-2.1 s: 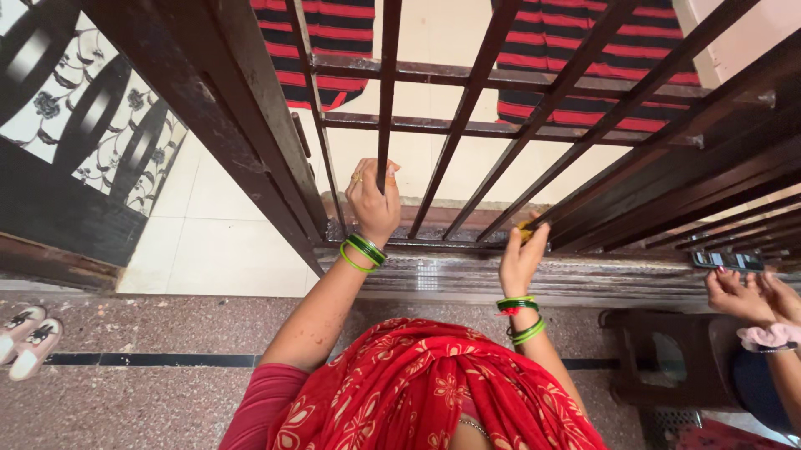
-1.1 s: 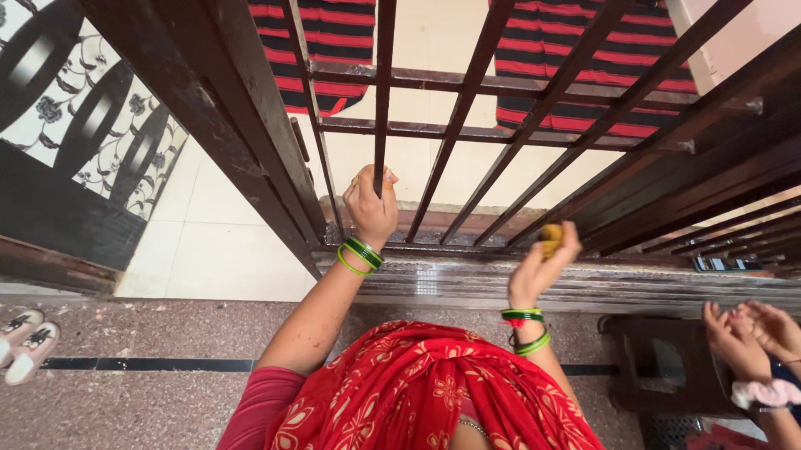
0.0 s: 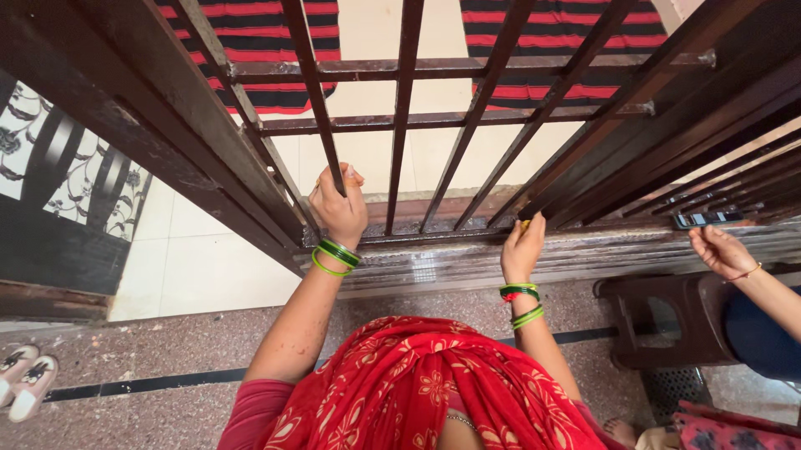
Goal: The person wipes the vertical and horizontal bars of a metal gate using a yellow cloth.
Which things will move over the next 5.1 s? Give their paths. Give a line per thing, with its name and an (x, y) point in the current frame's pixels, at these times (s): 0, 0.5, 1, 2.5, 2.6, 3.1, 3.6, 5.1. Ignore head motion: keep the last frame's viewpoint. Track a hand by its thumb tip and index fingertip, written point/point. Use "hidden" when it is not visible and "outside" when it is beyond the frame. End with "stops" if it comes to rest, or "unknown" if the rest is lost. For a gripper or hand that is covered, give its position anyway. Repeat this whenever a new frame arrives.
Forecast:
yellow cloth: (524, 226) (621, 151) (524, 231) (515, 227) (538, 215) (663, 76) (594, 159) (579, 68)
right hand: (520, 221)/(534, 208) (606, 143)/(658, 122) (518, 228)/(534, 212) (515, 238)/(526, 212) (541, 221)/(551, 208) (637, 108)/(664, 64) (594, 176)/(610, 155) (564, 101)/(591, 78)

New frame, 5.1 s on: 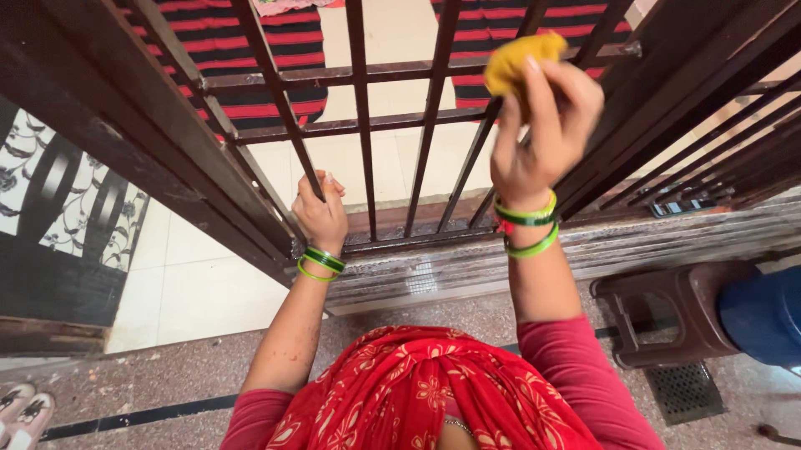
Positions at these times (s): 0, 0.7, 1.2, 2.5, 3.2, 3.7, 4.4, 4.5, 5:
yellow cloth: (522, 61) (443, 221) (489, 98) (429, 230) (421, 114) (407, 230) (374, 163) (377, 186) (359, 222)
left hand: (327, 175)/(325, 173) (328, 173)/(329, 173) (326, 176)/(325, 175) (324, 175)/(323, 174) (326, 177)/(324, 175) (327, 176)/(325, 175) (358, 281)/(346, 249) (361, 280)/(346, 248) (357, 282)/(349, 265)
right hand: (515, 94)/(532, 69) (441, 236)/(434, 225) (485, 107)/(479, 96) (437, 249)/(425, 234) (423, 135)/(410, 119) (413, 247)/(399, 236) (377, 186)/(359, 172) (382, 208)/(367, 195) (367, 237)/(352, 230)

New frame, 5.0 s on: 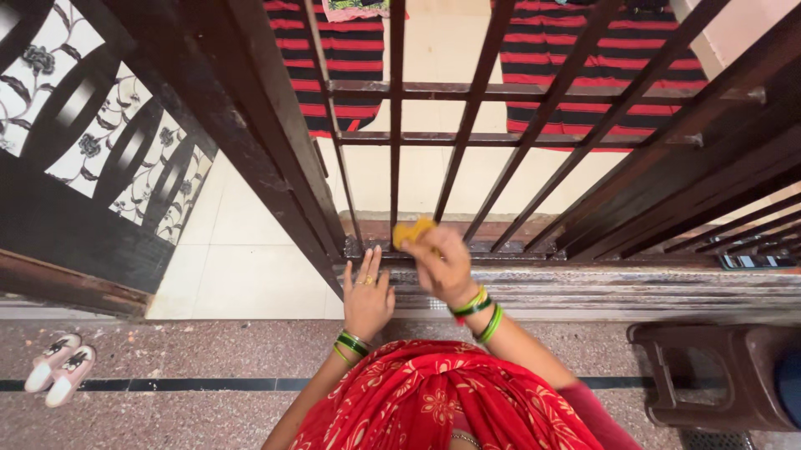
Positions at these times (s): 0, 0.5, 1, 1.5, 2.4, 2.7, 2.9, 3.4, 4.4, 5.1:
yellow cloth: (412, 233) (403, 212) (379, 248) (378, 273) (385, 257) (472, 259) (489, 257) (374, 260) (516, 243) (535, 242)
left hand: (391, 289)/(386, 271) (360, 317)/(356, 306) (315, 404)/(311, 401) (315, 383)/(309, 382) (352, 185)/(302, 175) (342, 189)/(296, 180) (342, 191)/(299, 181) (342, 191)/(302, 177) (348, 186)/(308, 173) (348, 181)/(322, 168)
right hand: (416, 248)/(405, 240) (411, 230)/(396, 215) (392, 284)/(377, 260) (395, 280)/(383, 263) (397, 266)/(393, 252) (474, 270)/(477, 257) (484, 262)/(498, 235) (372, 267)/(371, 246) (514, 259)/(529, 231) (541, 255)/(544, 227)

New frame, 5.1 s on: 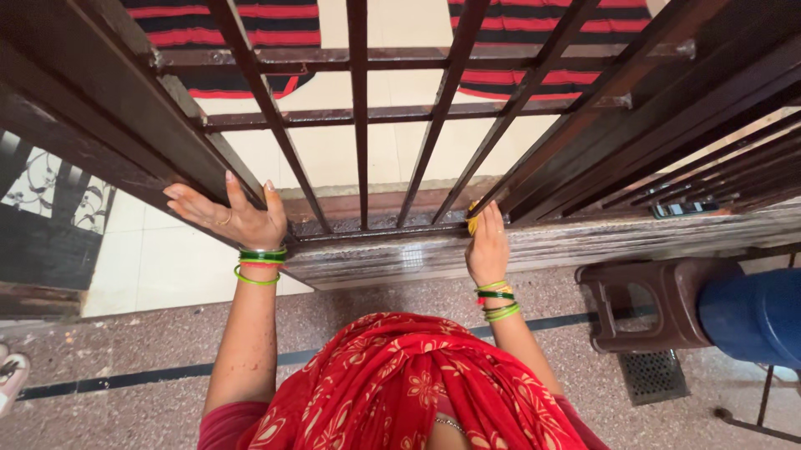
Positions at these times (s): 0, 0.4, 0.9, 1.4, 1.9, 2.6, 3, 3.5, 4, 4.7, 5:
yellow cloth: (474, 220) (468, 232) (443, 207) (430, 255) (415, 259) (395, 264) (363, 241) (368, 268) (332, 245) (326, 241) (306, 254)
left hand: (265, 180)/(226, 173) (264, 185)/(231, 179) (268, 185)/(237, 181) (264, 183)/(232, 181) (265, 184)/(237, 181) (264, 183)/(237, 179) (264, 184)/(237, 181) (265, 185)/(241, 180) stops
right hand: (481, 232)/(482, 204) (473, 238)/(477, 223) (447, 228)/(442, 204) (442, 260)/(438, 243) (419, 236)/(411, 208) (405, 268)/(398, 249) (384, 245)/(372, 216) (383, 269)/(364, 248) (348, 261)/(332, 235) (343, 242)/(333, 214) (333, 271)/(318, 247)

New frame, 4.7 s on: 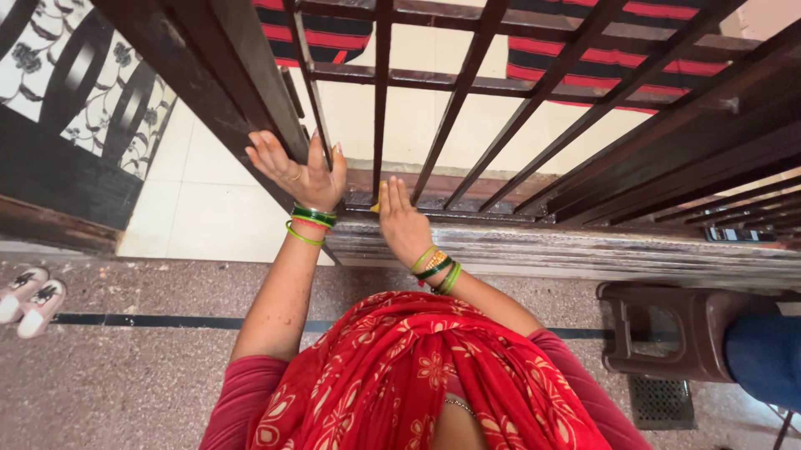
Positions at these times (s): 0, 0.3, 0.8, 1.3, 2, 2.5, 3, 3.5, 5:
yellow cloth: (377, 207) (359, 217) (344, 206) (412, 261) (454, 247) (445, 234) (510, 241) (527, 214) (462, 185)
left hand: (333, 143)/(315, 132) (332, 145)/(315, 133) (331, 146)/(314, 136) (330, 144)/(311, 134) (439, 252)/(441, 226) (419, 220)/(423, 211) (454, 241)/(459, 217) (323, 163)/(289, 133) (332, 145)/(304, 112)
right hand: (393, 211)/(388, 182) (383, 238)/(371, 212) (355, 216)/(350, 188) (423, 259)/(414, 257) (469, 243)/(456, 233) (472, 253)/(482, 234) (526, 246)/(529, 244) (493, 236)/(522, 209) (454, 232)/(470, 197)

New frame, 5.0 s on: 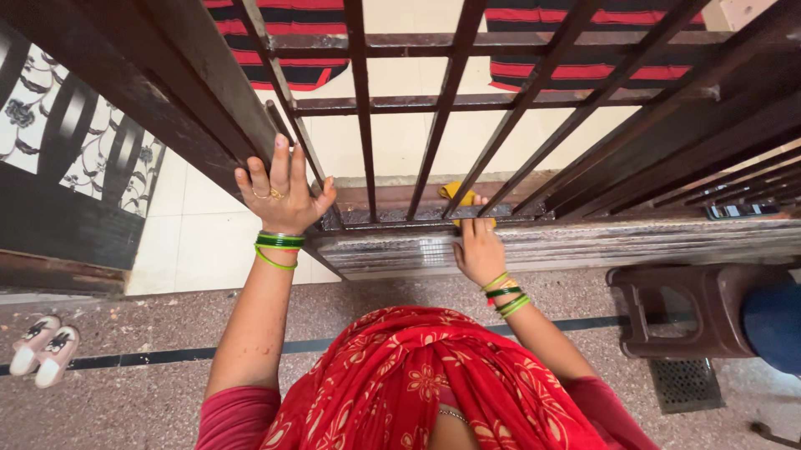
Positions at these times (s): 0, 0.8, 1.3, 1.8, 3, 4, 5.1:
yellow cloth: (459, 196) (375, 191) (518, 181) (565, 211) (552, 207) (546, 191) (495, 208)
right hand: (456, 244)/(468, 208) (390, 238)/(387, 222) (508, 223)/(518, 189) (541, 246)/(575, 212) (536, 239)/(556, 205) (540, 227)/(551, 194) (483, 233)/(503, 205)

